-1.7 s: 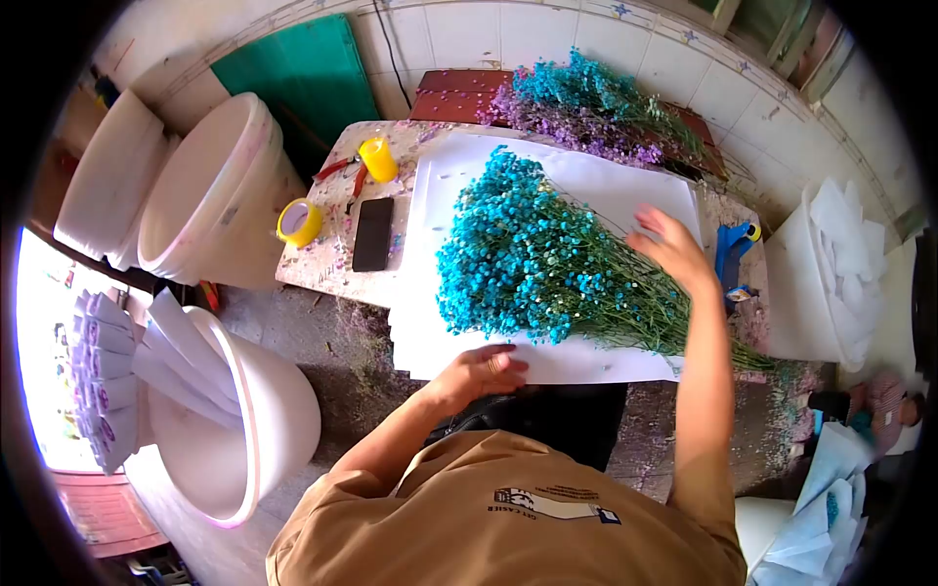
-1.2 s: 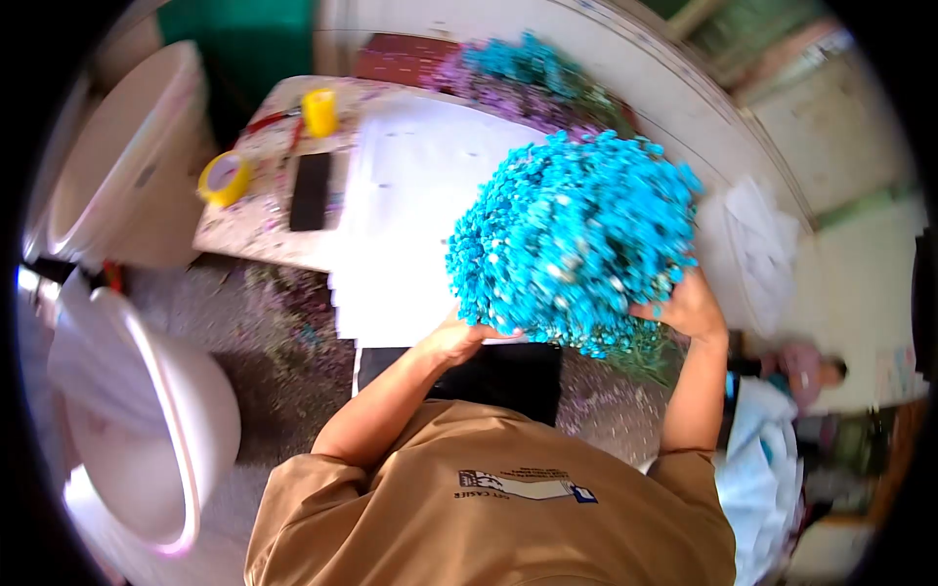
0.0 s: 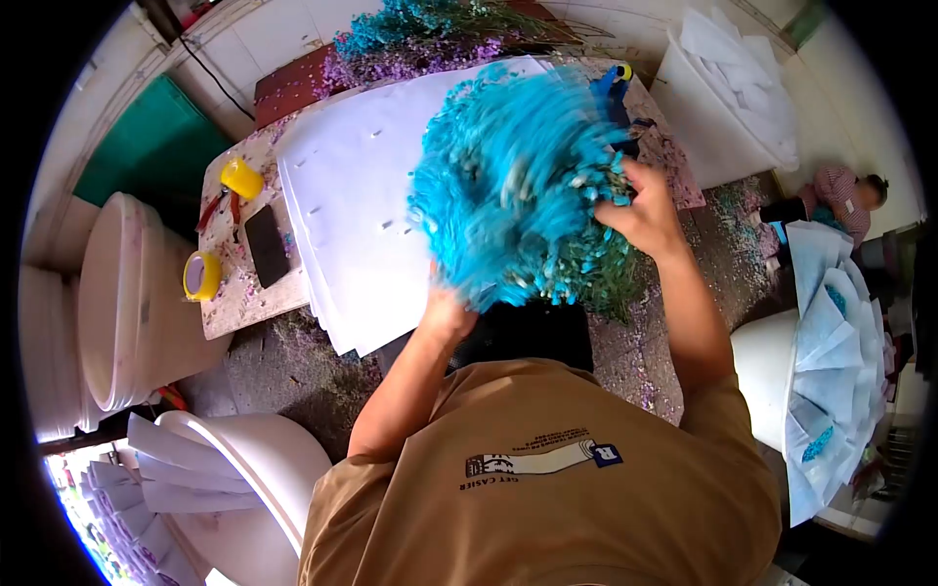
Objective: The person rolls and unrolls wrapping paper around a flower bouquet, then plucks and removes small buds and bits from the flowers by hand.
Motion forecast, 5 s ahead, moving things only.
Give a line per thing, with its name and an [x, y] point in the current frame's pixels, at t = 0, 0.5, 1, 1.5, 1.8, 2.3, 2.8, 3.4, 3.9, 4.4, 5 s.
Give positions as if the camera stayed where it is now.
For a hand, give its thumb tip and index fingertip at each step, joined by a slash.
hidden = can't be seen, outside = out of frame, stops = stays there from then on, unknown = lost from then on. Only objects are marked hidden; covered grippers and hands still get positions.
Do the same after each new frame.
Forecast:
blue baby's breath bouquet: [520, 190] [494, 208] [491, 198] [485, 196] [491, 184] [495, 202] [487, 194] [486, 195] [499, 198] [510, 182] [517, 185]
left hand: [456, 245]/[462, 229] [444, 282]/[440, 265] [444, 279]/[441, 266] [419, 288]/[426, 260] [439, 249]/[456, 218] [531, 371]/[548, 346] [482, 286]/[473, 263] [421, 249]/[426, 235] [405, 252]/[430, 236] [521, 263]/[533, 242] [530, 261]/[525, 267]
right hand: [623, 178]/[614, 158] [555, 142]/[546, 128] [521, 243]/[510, 200] [520, 225]/[516, 211] [511, 260]/[505, 238] [539, 261]/[530, 249] [544, 264]/[539, 260] [514, 280]/[511, 275] [525, 281]/[526, 272] [537, 282]/[540, 275] [553, 273]/[554, 267]

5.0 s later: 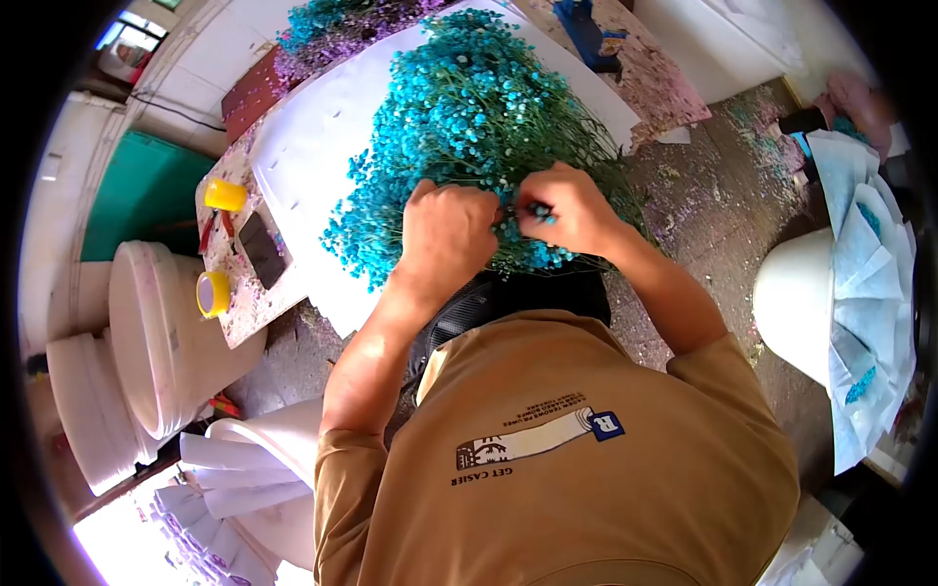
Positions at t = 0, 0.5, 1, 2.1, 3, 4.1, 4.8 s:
blue baby's breath bouquet: [469, 132] [459, 164] [414, 176] [400, 165] [395, 162] [416, 155] [398, 165]
left hand: [493, 212]/[489, 220] [306, 251]/[307, 233] [358, 332]/[345, 307] [370, 232]/[378, 226] [391, 219]/[388, 214] [365, 227]/[359, 215] [401, 243]/[395, 235]
right hand: [526, 220]/[526, 212] [524, 193]/[524, 189] [471, 255]/[464, 225] [471, 201]/[468, 208] [466, 217]/[465, 224] [473, 227]/[473, 225] [461, 243]/[458, 245]

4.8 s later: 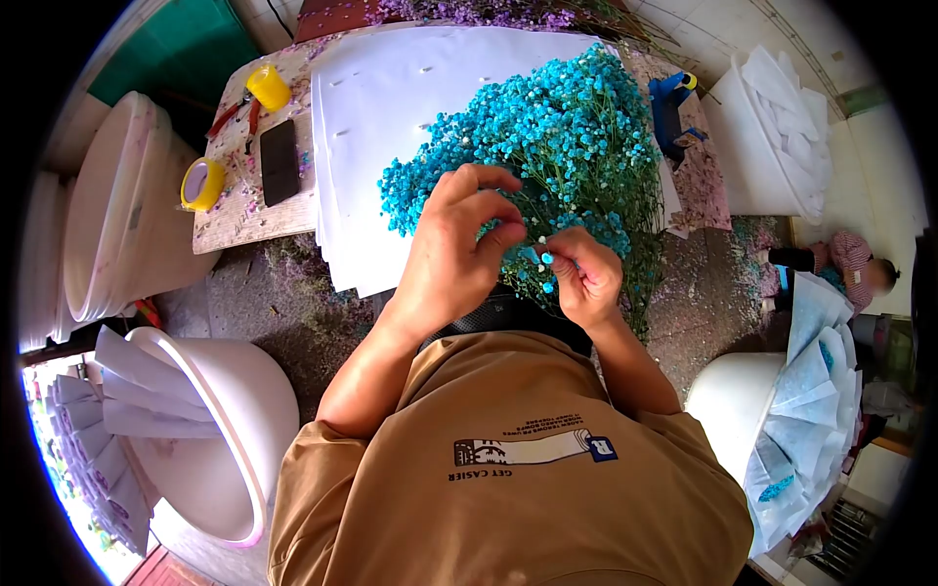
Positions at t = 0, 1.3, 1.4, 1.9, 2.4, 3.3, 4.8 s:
left hand: [520, 224]/[516, 214] [525, 257]/[526, 244] [521, 252]/[525, 241] [509, 243]/[515, 230] [478, 226]/[477, 218] [508, 211]/[513, 206] [514, 184]/[520, 185]
right hand: [548, 250]/[546, 251] [545, 248]/[541, 244] [546, 248]/[542, 244] [550, 243]/[546, 241] [574, 214]/[561, 213] [554, 218]/[552, 210] [604, 214]/[573, 211]

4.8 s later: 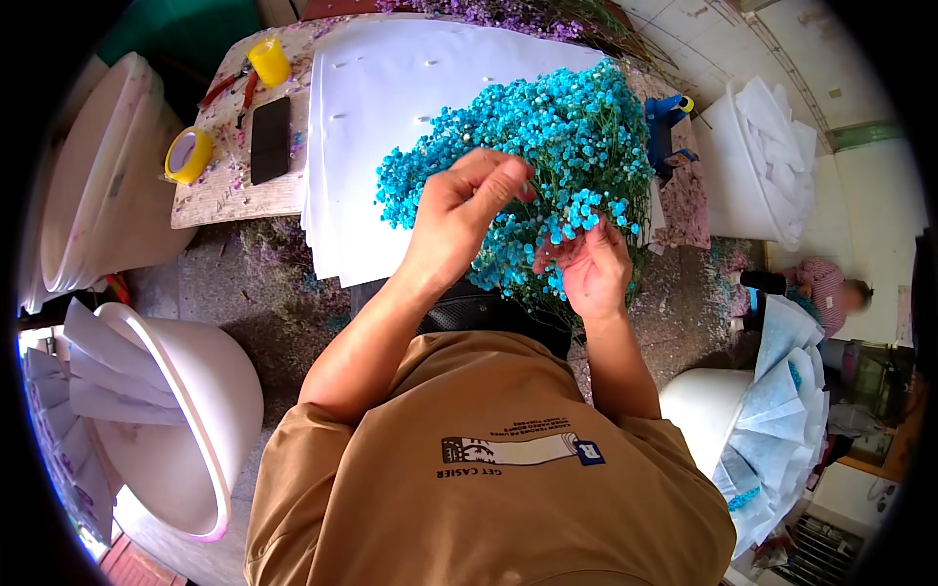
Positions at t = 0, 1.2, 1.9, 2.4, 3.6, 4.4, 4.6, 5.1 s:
left hand: [527, 184]/[530, 186] [523, 234]/[524, 228] [472, 307]/[468, 304] [528, 253]/[513, 265] [558, 222]/[565, 206] [547, 195]/[546, 184] [562, 215]/[556, 197] [538, 193]/[540, 179]
right hand: [604, 223]/[574, 217] [599, 218]/[572, 214] [523, 253]/[540, 201] [601, 207]/[595, 204] [584, 218]/[582, 201] [579, 222]/[580, 210] stops

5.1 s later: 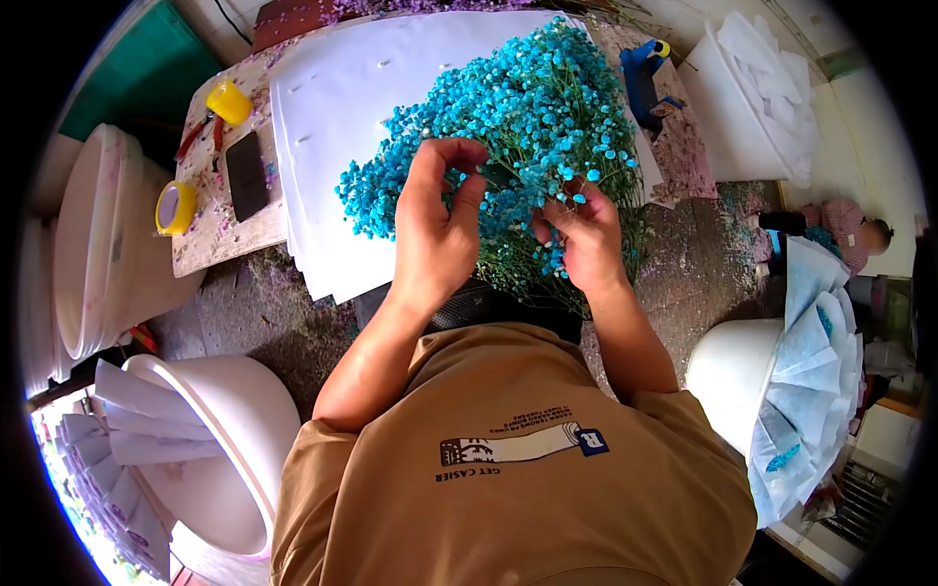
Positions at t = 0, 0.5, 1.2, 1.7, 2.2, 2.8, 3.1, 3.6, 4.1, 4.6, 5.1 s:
blue baby's breath bouquet: [507, 138] [499, 136] [499, 144] [498, 139] [500, 142] [501, 142] [503, 151] [597, 159] [577, 217] [587, 207] [588, 205]
left hand: [488, 181]/[486, 166] [525, 220]/[521, 198] [459, 183]/[466, 185] [500, 253]/[497, 234] [460, 236]/[451, 226] [452, 268]/[449, 269] [428, 281]/[427, 266] [549, 314]/[522, 211] [474, 265]/[482, 249] [572, 282]/[568, 270] [570, 284]/[589, 274]
right hand: [549, 202]/[550, 188] [549, 217]/[546, 179] [539, 224]/[537, 182] [537, 213]/[538, 179] [541, 204]/[541, 177] [563, 221]/[562, 171] [660, 101]/[647, 99] [656, 236]/[655, 169] [617, 295]/[622, 269] [618, 275]/[629, 243] [623, 258]/[622, 237]

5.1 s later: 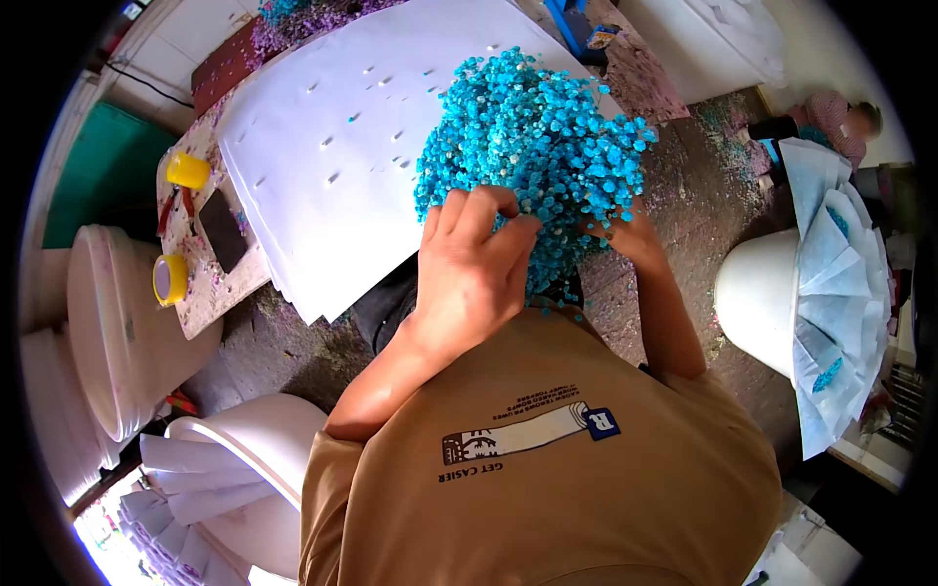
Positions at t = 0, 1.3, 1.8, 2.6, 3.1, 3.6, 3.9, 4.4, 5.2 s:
blue baby's breath bouquet: [531, 158] [523, 168] [526, 167] [517, 177] [519, 168] [524, 166] [528, 168] [531, 167] [537, 170]
left hand: [516, 245]/[531, 228] [491, 204]/[497, 203] [518, 255]/[517, 237] [467, 290]/[468, 268] [488, 203]/[489, 196] [499, 191]/[498, 183] [484, 181]/[487, 169] [481, 188]/[477, 181] [472, 162]/[471, 159]
right hand: [588, 202]/[582, 180] [567, 220]/[570, 174] [568, 216]/[573, 168] [564, 220]/[567, 180] [559, 221]/[560, 191] [579, 201]/[564, 182] [560, 230]/[562, 189] [567, 227]/[570, 199] [578, 224]/[576, 197]

